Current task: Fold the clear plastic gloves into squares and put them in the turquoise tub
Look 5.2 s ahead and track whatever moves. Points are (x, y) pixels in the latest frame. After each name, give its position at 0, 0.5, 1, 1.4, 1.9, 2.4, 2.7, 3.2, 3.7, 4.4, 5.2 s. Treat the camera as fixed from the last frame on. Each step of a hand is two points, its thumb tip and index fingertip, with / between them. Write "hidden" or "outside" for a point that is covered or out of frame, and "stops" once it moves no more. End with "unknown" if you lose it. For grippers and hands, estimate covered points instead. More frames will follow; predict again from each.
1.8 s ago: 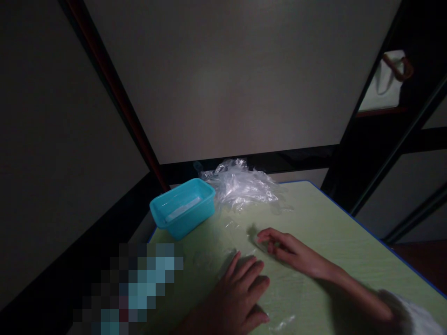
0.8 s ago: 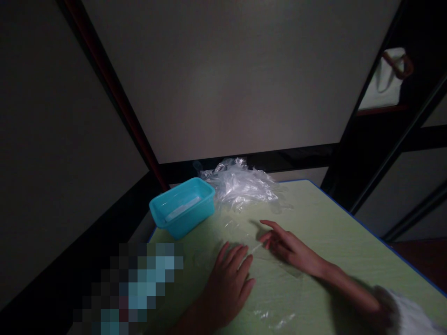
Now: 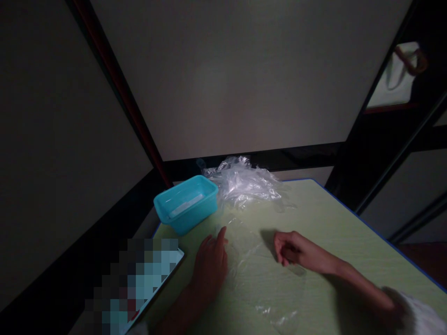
left hand: (219, 247)/(228, 229) (227, 248)/(236, 227) (228, 250)/(240, 230) (233, 253)/(245, 252) (243, 266)/(251, 252) (272, 330)/(278, 276) (270, 327)/(279, 280) (272, 329)/(280, 280) (274, 333)/(279, 277) (240, 268)/(246, 237) (237, 263)/(251, 248)
right hand: (284, 257)/(280, 260) (290, 297)/(277, 305) (274, 253)/(270, 261) (270, 275)/(254, 243) (274, 281)/(257, 243) (249, 225)/(249, 223) (238, 221)/(235, 216) (244, 216)/(240, 203) (250, 217)/(241, 208) (280, 269)/(268, 257) (282, 304)/(258, 252)

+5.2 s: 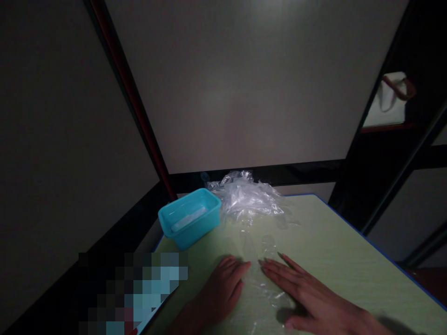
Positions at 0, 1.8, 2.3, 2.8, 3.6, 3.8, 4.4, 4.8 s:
clear plastic glove: (258, 287) (256, 282) (256, 280) (255, 262) (252, 251) (252, 251) (252, 259) (253, 260)
left hand: (239, 282)/(253, 266) (227, 296)/(234, 284) (236, 332)/(241, 299) (243, 270)/(237, 273) (238, 263)/(229, 246) (238, 263)/(227, 243) (235, 277)/(230, 250) (231, 277)/(230, 246)

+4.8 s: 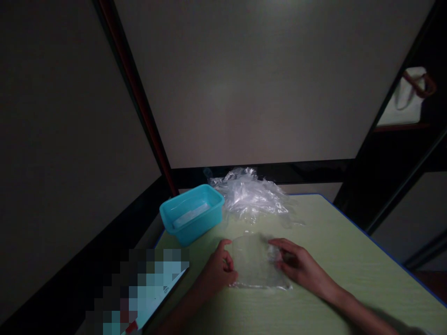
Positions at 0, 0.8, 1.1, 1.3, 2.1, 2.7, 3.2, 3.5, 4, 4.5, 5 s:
left hand: (234, 276)/(233, 245) (231, 279)/(233, 243) (232, 279)/(233, 243) (229, 280)/(232, 243) (245, 288)/(245, 251) (227, 259)/(229, 238) (231, 266)/(229, 239) (232, 265)/(230, 239) (233, 267)/(230, 241) (232, 266)/(229, 242) (232, 262)/(230, 240)
right hand: (276, 263)/(265, 246) (273, 288)/(262, 244) (276, 266)/(264, 242) (276, 267)/(267, 241) (270, 290)/(262, 246) (274, 242)/(274, 245) (268, 238)/(270, 240) (267, 239)/(269, 239) (268, 239)/(270, 241) (267, 234)/(268, 234) (268, 229)/(268, 229)

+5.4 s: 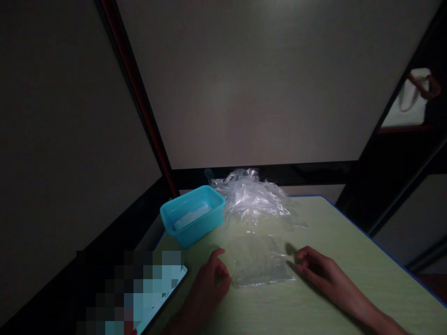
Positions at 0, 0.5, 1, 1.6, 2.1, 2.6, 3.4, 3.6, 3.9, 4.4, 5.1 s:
left hand: (226, 278)/(227, 252) (230, 282)/(230, 254) (235, 276)/(228, 250) (232, 276)/(225, 248) (234, 275)/(220, 247) (233, 280)/(222, 243) (232, 280)/(224, 245) (233, 282)/(225, 245) (233, 280)/(225, 245) (250, 304)/(259, 269) (260, 326)/(265, 275)
right hand: (294, 262)/(296, 263) (289, 274)/(289, 264) (290, 274)/(288, 265) (290, 278)/(287, 270) (289, 276)/(285, 267) (289, 277)/(285, 268) (269, 236)/(267, 229) (269, 235)/(268, 228) (273, 231)/(271, 232) (274, 326)/(259, 275) outside/(287, 286)

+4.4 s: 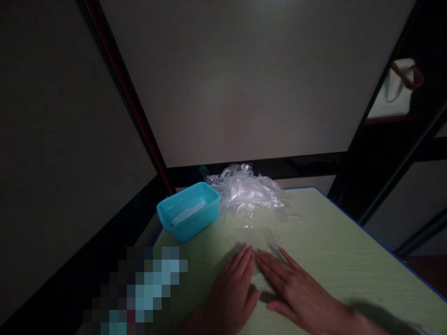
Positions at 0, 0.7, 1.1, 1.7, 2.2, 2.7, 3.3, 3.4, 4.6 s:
left hand: (246, 292)/(255, 259) (257, 311)/(261, 265) (280, 314)/(286, 272) (288, 323)/(295, 276) (288, 322)/(295, 276) (289, 320)/(294, 276) (246, 278)/(256, 271) (243, 280)/(253, 273) (236, 274)/(248, 259)
right hand: (268, 309)/(255, 264) outside/(280, 272) (276, 260)/(259, 240) (264, 260)/(248, 240) (254, 254)/(238, 240) (242, 241)/(231, 228) (288, 273)/(285, 275) (291, 281)/(288, 281) (287, 260)/(281, 265)

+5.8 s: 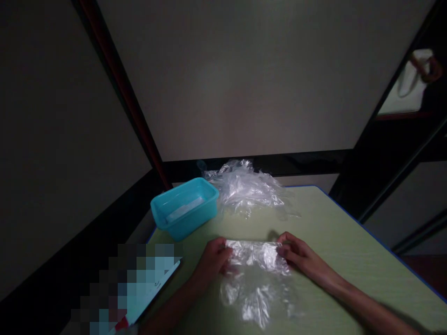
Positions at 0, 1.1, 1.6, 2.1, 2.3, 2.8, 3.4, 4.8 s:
clear plastic glove: (256, 277) (264, 289) (263, 286) (258, 269) stops
left hand: (238, 247)/(228, 252) (220, 238)/(212, 225) (221, 241)/(215, 229) (240, 273)/(250, 254) (235, 269)/(245, 250) (232, 266)/(242, 258) (257, 287)/(251, 246) (249, 284)/(260, 286)
right hand: (276, 244)/(280, 248) (284, 258)/(277, 251) (286, 292)/(264, 253) (275, 282)/(266, 246) (276, 281)/(267, 245) (273, 281)/(260, 249) (272, 291)/(258, 240) (288, 293)/(296, 311)

